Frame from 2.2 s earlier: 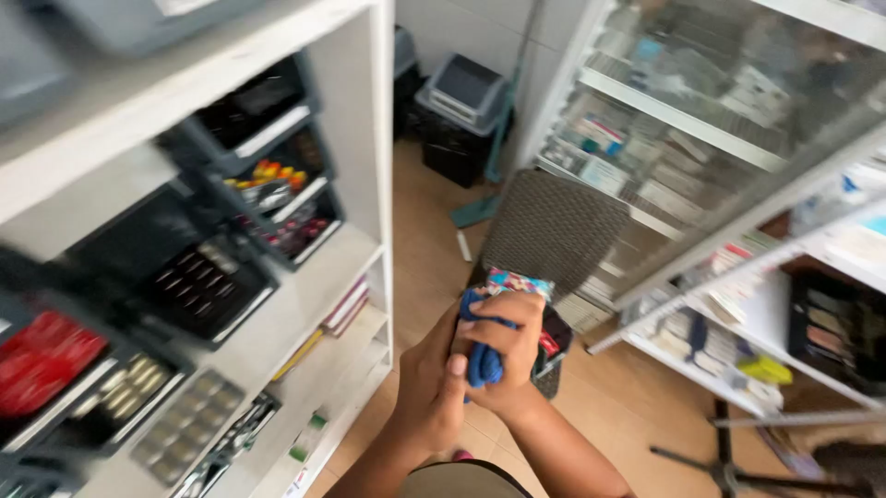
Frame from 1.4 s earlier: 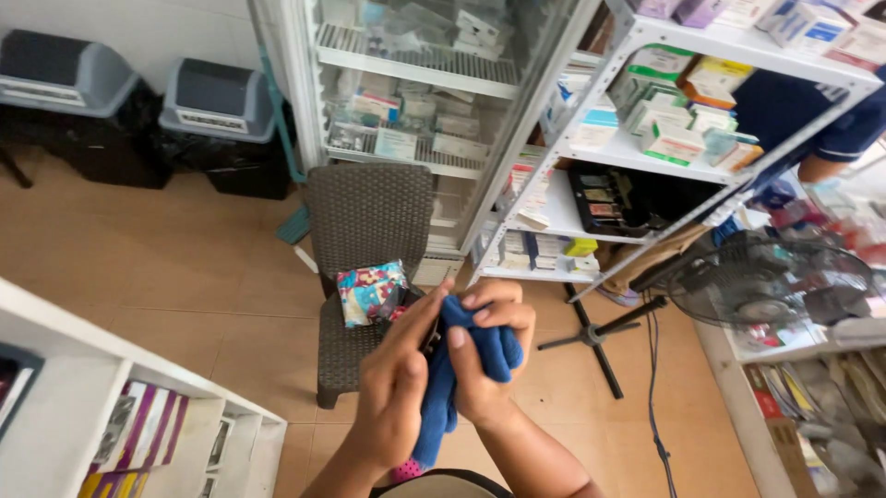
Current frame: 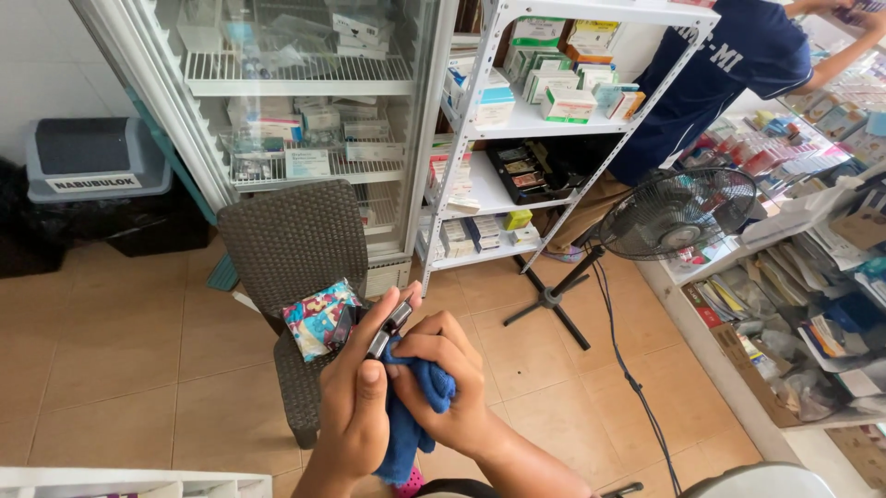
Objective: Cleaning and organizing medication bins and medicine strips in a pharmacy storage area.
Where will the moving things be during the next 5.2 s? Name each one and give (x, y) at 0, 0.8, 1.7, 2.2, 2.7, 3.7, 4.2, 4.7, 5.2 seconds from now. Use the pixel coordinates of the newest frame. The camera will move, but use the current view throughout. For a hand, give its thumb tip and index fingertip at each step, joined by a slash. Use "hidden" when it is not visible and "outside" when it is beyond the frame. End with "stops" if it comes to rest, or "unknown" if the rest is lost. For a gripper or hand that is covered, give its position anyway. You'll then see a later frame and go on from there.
blue cloth: (413, 401) (400, 395) (398, 316) (389, 355) (304, 416) outside outside outside outside
dark pill blister pack with green foil back: (389, 331) (340, 336) (358, 298) (324, 331) (257, 426) outside outside outside outside
left hand: (379, 357)/(399, 294) (305, 368)/(332, 287) (349, 319)/(351, 260) (290, 365)/(296, 293) (236, 477)/(236, 391) outside outside outside outside
right hand: (392, 372)/(395, 354) (387, 384)/(391, 372) (371, 294)/(370, 295) (354, 348)/(352, 348) (275, 380)/(276, 373) outside outside outside outside

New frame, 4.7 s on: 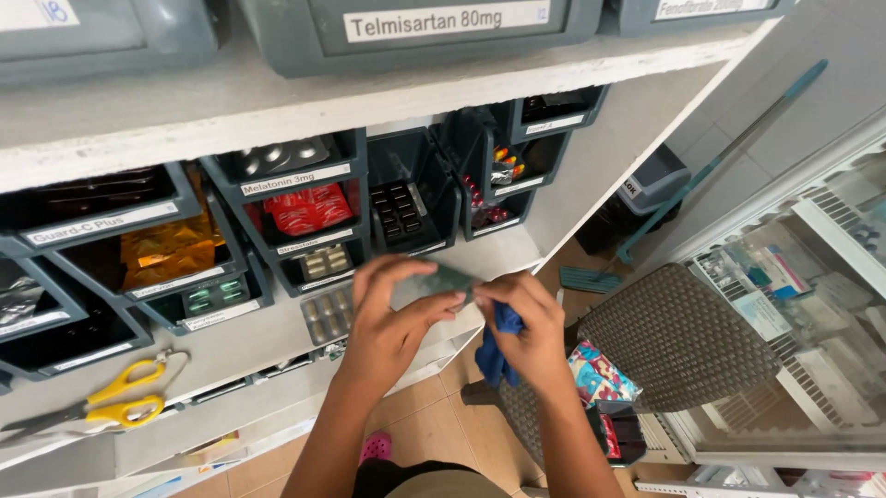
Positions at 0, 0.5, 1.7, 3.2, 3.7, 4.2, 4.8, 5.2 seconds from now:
blue cloth: (498, 343) (440, 286) (436, 288) (483, 390) (572, 422) (628, 438) (615, 416) (653, 420)
dark pill blister pack with green foil back: (436, 286) (403, 215) stops
silver blister pack of beige capsules: (331, 315) (331, 315) (342, 305) (429, 306) (571, 337) (659, 354) (629, 347) (630, 374)
left hand: (452, 307)/(457, 295) (432, 315)/(435, 305) (361, 350)/(353, 309) (428, 305)/(400, 256) (589, 351)/(601, 282) (664, 362)/(701, 330) (629, 366)/(660, 326) (641, 391)/(666, 351)
right hand: (477, 295)/(474, 289) (431, 259)/(427, 239) (430, 256)/(429, 227) (491, 359)/(509, 344) (559, 394)/(580, 377) (619, 409)/(648, 399) (607, 391)/(635, 381) (649, 396)/(683, 391)

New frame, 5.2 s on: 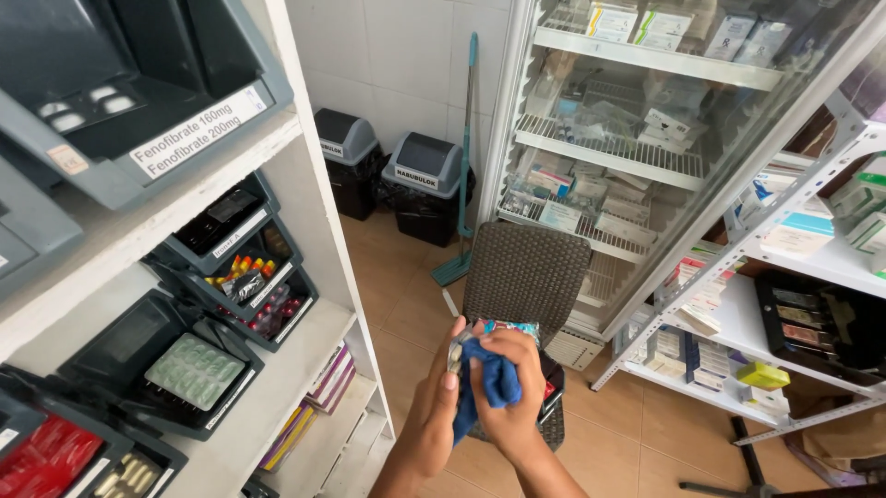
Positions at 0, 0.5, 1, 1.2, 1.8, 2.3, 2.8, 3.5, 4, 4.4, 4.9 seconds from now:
blue cloth: (485, 382) (455, 413) (429, 425) (463, 387) (488, 392) (451, 447) (457, 419) (429, 401) (373, 453) (352, 428) (297, 462)
silver blister pack of beige capsules: (454, 357) (434, 357) (411, 351) (430, 365) (454, 368) (437, 359) (410, 356) (395, 388) (337, 410) (245, 451) (216, 483)
left hand: (452, 373)/(462, 322) (418, 376)/(436, 326) (394, 370)/(415, 318) (428, 381)/(443, 335) (454, 390)/(458, 339) (403, 386)/(437, 322) (399, 369)/(413, 312) (399, 408)/(405, 345) (328, 448)/(354, 375) (231, 461)/(224, 415) (217, 481)/(217, 453)
right hand: (475, 363)/(486, 346) (439, 395)/(448, 379) (413, 407)/(420, 392) (451, 365)/(459, 349) (471, 369)/(482, 357) (426, 421)/(429, 413) (454, 394)/(466, 381) (415, 378)/(421, 372) (338, 440)/(349, 431) (334, 390)/(332, 377) (255, 454)/(257, 447)

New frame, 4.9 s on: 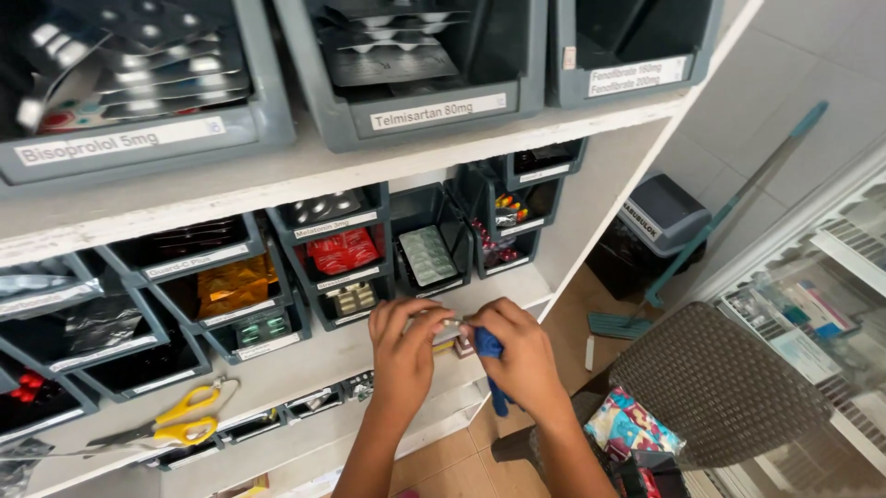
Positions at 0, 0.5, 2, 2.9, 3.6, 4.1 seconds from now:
blue cloth: (490, 360) (452, 329) (564, 410) outside outside outside
silver blister pack of beige capsules: (442, 331) (431, 257) (388, 244) hidden hidden hidden
gray bin full of red packets: (651, 481) (651, 481) (651, 481) (651, 481) (633, 485) (717, 486)
left hand: (435, 331)/(451, 312) (433, 342)/(441, 319) (566, 416)/(561, 358) (630, 490)/(635, 475) (572, 478)/(565, 473) (641, 421)/(636, 422)
right hand: (467, 333)/(471, 328) (441, 290)/(459, 268) (562, 404)/(580, 376) outside outside outside

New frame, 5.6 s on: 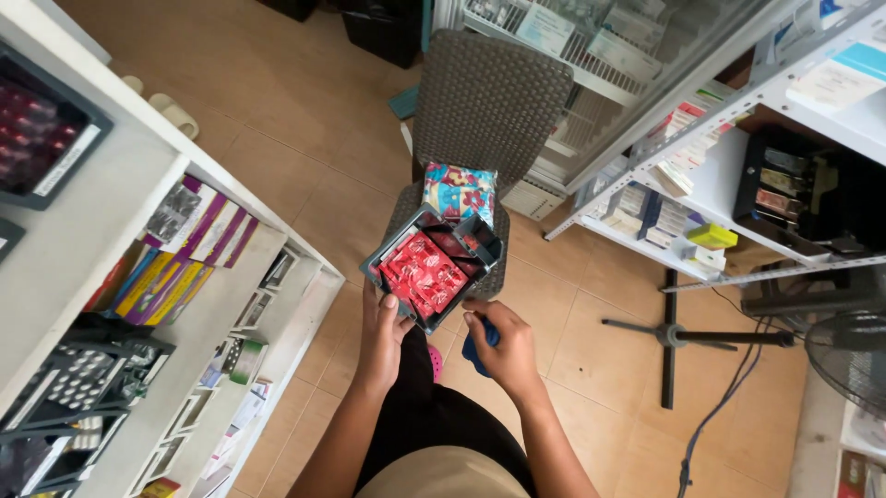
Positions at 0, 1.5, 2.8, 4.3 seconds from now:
blue cloth: (479, 344) (504, 337) (494, 311) (355, 410)
gray bin full of red packets: (421, 271) (380, 258) (417, 246) (398, 316)
small gray plastic bin: (478, 239) (478, 239) (486, 226) (265, 396)
small red-orange sachet: (471, 242) (471, 242) (485, 242) (294, 323)
left hand: (392, 291)/(367, 263) (360, 255)/(342, 255) (427, 247)/(410, 233) (302, 398)/(237, 365)
right hand: (465, 316)/(463, 309) (494, 296)/(498, 284) (495, 287)/(495, 266) (313, 351)/(301, 327)

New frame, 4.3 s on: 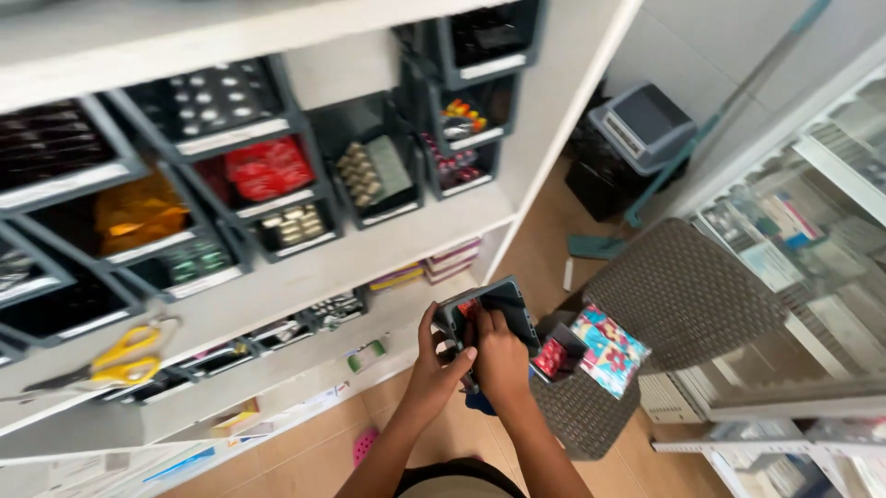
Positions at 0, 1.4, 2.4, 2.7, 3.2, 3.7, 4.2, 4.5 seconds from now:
blue cloth: (479, 401) (439, 384) (499, 387) (499, 373) (492, 360) (482, 369) (477, 405) (489, 379)
small gray plastic bin: (487, 325) (476, 350) (528, 371) (533, 376) (529, 371) (526, 355) (511, 347) (526, 353)
small red-orange sachet: (467, 311) (321, 284) stops
left hand: (470, 356)/(435, 307) (425, 352)/(459, 354) (469, 366)/(485, 319) (472, 376)/(494, 327) (468, 378)/(480, 319) (461, 362)/(479, 303) (438, 367)/(482, 317) (452, 379)/(468, 298)
right hand: (478, 336)/(482, 313) (425, 392)/(458, 340) (501, 396)/(503, 359) (518, 373)/(514, 338) (504, 369)/(503, 337) (485, 390)/(480, 351) (485, 416)/(481, 378) (491, 391)/(491, 357)

